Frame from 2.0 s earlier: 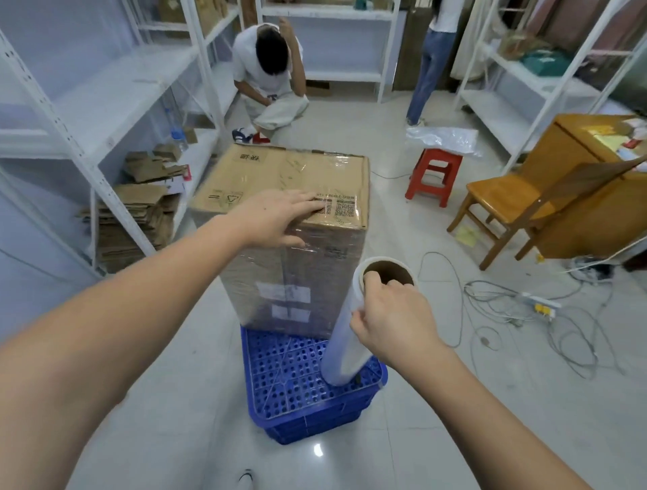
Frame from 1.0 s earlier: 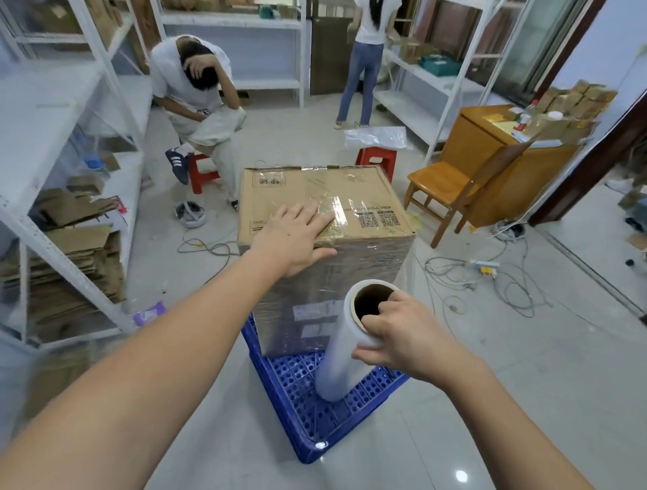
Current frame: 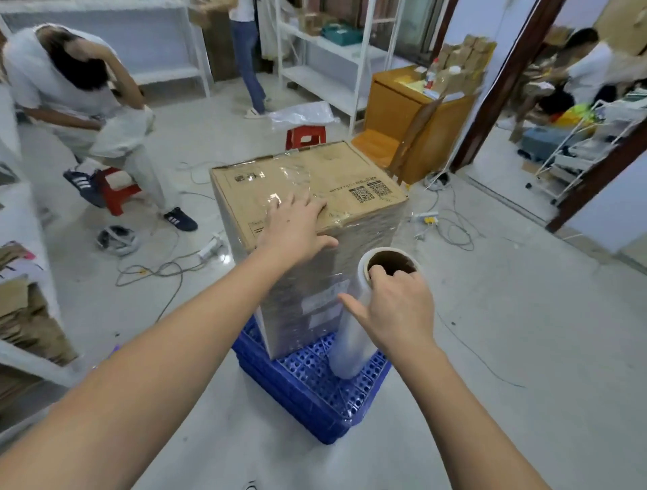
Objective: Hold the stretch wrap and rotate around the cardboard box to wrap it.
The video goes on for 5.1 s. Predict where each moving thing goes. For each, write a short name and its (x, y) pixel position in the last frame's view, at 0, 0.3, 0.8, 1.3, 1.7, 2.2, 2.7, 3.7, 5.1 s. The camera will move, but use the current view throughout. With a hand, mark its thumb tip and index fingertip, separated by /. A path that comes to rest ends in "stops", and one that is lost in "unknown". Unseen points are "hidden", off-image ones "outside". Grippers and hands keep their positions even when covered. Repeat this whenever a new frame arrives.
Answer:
roll of clear stretch wrap: (366, 313) (348, 313) (337, 320) (330, 348) (326, 347) (305, 329) (297, 330) (251, 351) (158, 282)
left hand: (339, 239)/(324, 199) (308, 255)/(321, 214) (266, 288)/(303, 223) (271, 280)/(311, 227) (278, 290)/(314, 230) (267, 290)/(310, 235) (266, 280)/(317, 234) (279, 285)/(323, 238) (276, 267)/(325, 240)
right hand: (341, 294)/(379, 299) (336, 292)/(361, 299) (324, 297)/(364, 303) (337, 351)/(354, 340) (317, 321)/(339, 328) (303, 292)/(332, 332) (298, 292)/(328, 320) (240, 325)/(276, 336) (156, 288)/(155, 299)

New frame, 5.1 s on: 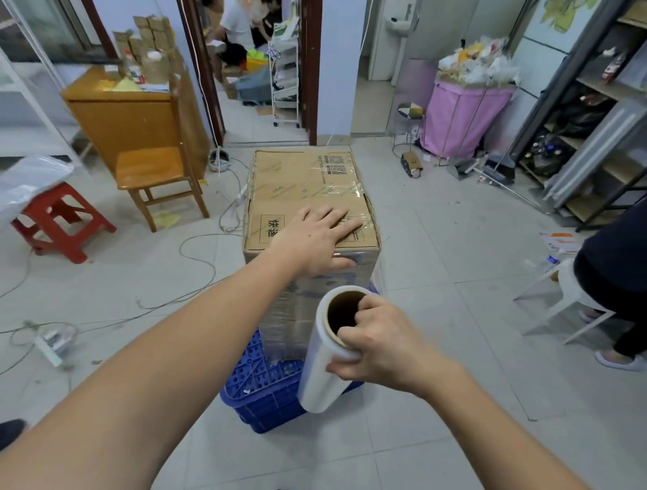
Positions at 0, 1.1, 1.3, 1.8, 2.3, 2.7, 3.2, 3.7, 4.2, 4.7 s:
roll of clear stretch wrap: (332, 349) (288, 334) (275, 331) (262, 351) (220, 334) (205, 328) (212, 292) (170, 284) (158, 285) (153, 271)
left hand: (357, 259)/(360, 214) (266, 272)/(298, 237) (252, 289)/(289, 241) (271, 268)/(295, 236) (269, 272)/(291, 241) (254, 284)/(290, 240) (237, 260)/(289, 237) (233, 266)/(285, 239) stops
right hand: (330, 358)/(361, 349) (288, 338)/(301, 341) (269, 324)/(296, 339) (259, 366)/(280, 374) (214, 354)/(231, 346) (209, 318)/(215, 337) (222, 280)/(216, 297) (177, 287)/(162, 295) (151, 287)/(149, 292) (162, 251)/(172, 267)

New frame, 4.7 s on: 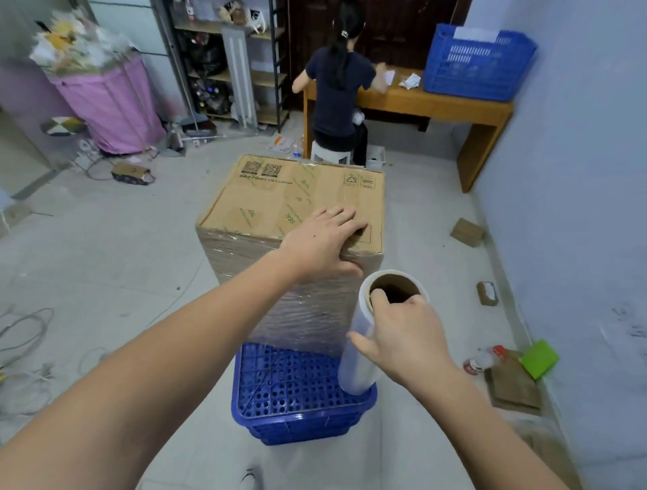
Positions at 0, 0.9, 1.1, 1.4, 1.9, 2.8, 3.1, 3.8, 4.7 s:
roll of clear stretch wrap: (373, 331) (328, 346) (291, 352) (294, 352) (275, 348) (202, 320) (179, 325) (164, 319) (167, 309)
left hand: (364, 271)/(364, 216) (303, 252)/(322, 213) (308, 256)/(327, 215) (307, 258)/(326, 217) (301, 263)/(319, 219) (237, 248)/(272, 235) (245, 260)/(273, 245) (193, 267)/(262, 240) (191, 262)/(247, 249)
right hand: (347, 320)/(373, 309) (328, 353)/(360, 354) (284, 371)/(306, 365) (291, 371)/(303, 353) (289, 331)/(297, 349) (208, 310)/(217, 334) (180, 332)/(183, 342) (170, 291)/(173, 331) (176, 309)/(144, 331)

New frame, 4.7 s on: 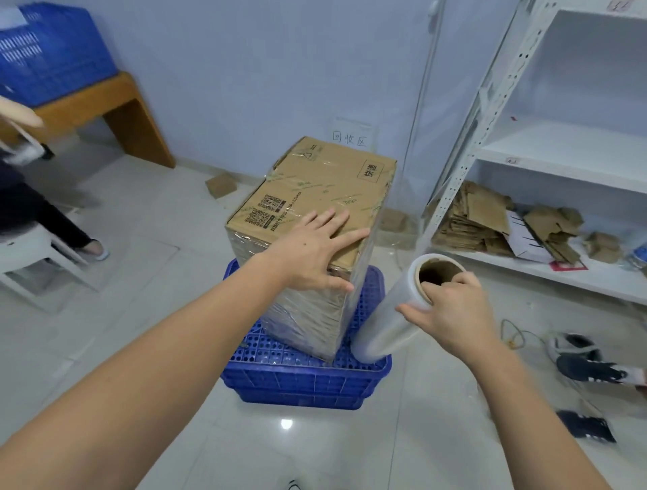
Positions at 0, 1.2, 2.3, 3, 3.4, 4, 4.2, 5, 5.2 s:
roll of clear stretch wrap: (402, 309) (367, 335) (281, 346) (258, 342) (244, 324) (242, 317) (212, 314) (189, 306) (193, 293)
left hand: (357, 287)/(367, 225) (345, 297)/(359, 228) (334, 277)/(358, 233) (325, 281)/(349, 234) (279, 264)/(316, 242) (267, 255)/(299, 236) (274, 257)/(306, 239) (261, 257)/(293, 237) (244, 265)/(285, 235)
right hand: (399, 306)/(434, 313) (350, 314)/(387, 335) (277, 357)/(302, 361) (249, 359)/(255, 359) (244, 312)/(259, 334) (252, 308)/(247, 330) (213, 307)/(225, 331) (173, 297)/(185, 306) (180, 296)/(178, 298)

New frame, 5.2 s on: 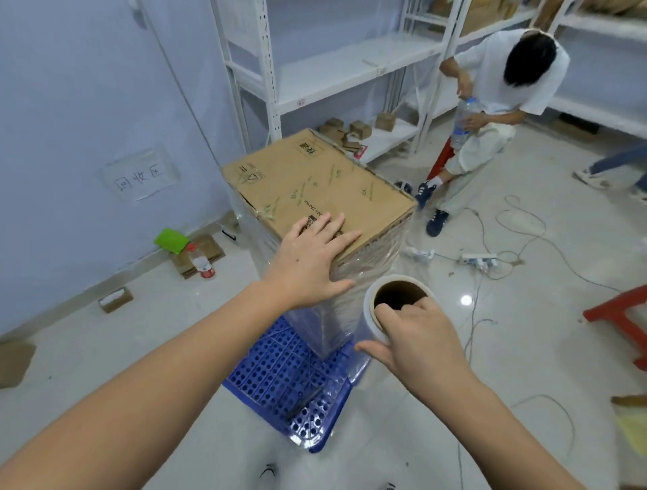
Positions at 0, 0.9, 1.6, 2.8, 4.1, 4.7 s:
roll of clear stretch wrap: (381, 325) (339, 347) (327, 352) (307, 328) (227, 322) (222, 286)
left hand: (357, 278)/(359, 225) (327, 292)/(349, 232) (334, 297)/(352, 236) (320, 276)/(355, 235) (317, 281)/(354, 237) (250, 229)/(307, 215)
right hand: (359, 353)/(391, 335) (333, 341)/(370, 351) (317, 356)/(340, 363) (311, 328)/(322, 348) (211, 341)/(222, 343) (202, 296)/(207, 293)

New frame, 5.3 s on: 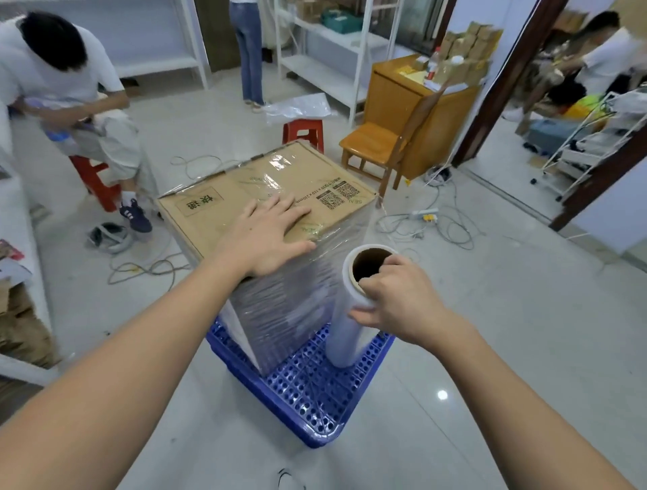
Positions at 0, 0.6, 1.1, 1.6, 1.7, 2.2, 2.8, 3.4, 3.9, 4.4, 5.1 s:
roll of clear stretch wrap: (358, 305) (339, 328) (328, 321) (300, 327) (293, 331) (251, 356) (249, 352) (225, 333) (170, 332) (182, 348) (169, 342)
left hand: (315, 241)/(309, 202) (316, 241)/(309, 203) (315, 240)/(308, 203) (317, 239)/(311, 207) (317, 239)/(312, 208) (318, 241)/(312, 209) (305, 212)/(303, 219) (220, 290)/(275, 247) (219, 289)/(273, 247) (227, 291)/(281, 247) (224, 293)/(269, 251)
right hand: (350, 314)/(379, 304) (320, 338)/(337, 321) (331, 315)/(340, 306) (290, 311)/(312, 329) (288, 321)/(305, 338) (242, 370)/(271, 365) (254, 373)/(254, 331) (238, 313)/(236, 346) (176, 335)/(165, 352) (167, 361)/(175, 357) (190, 309)/(177, 361)

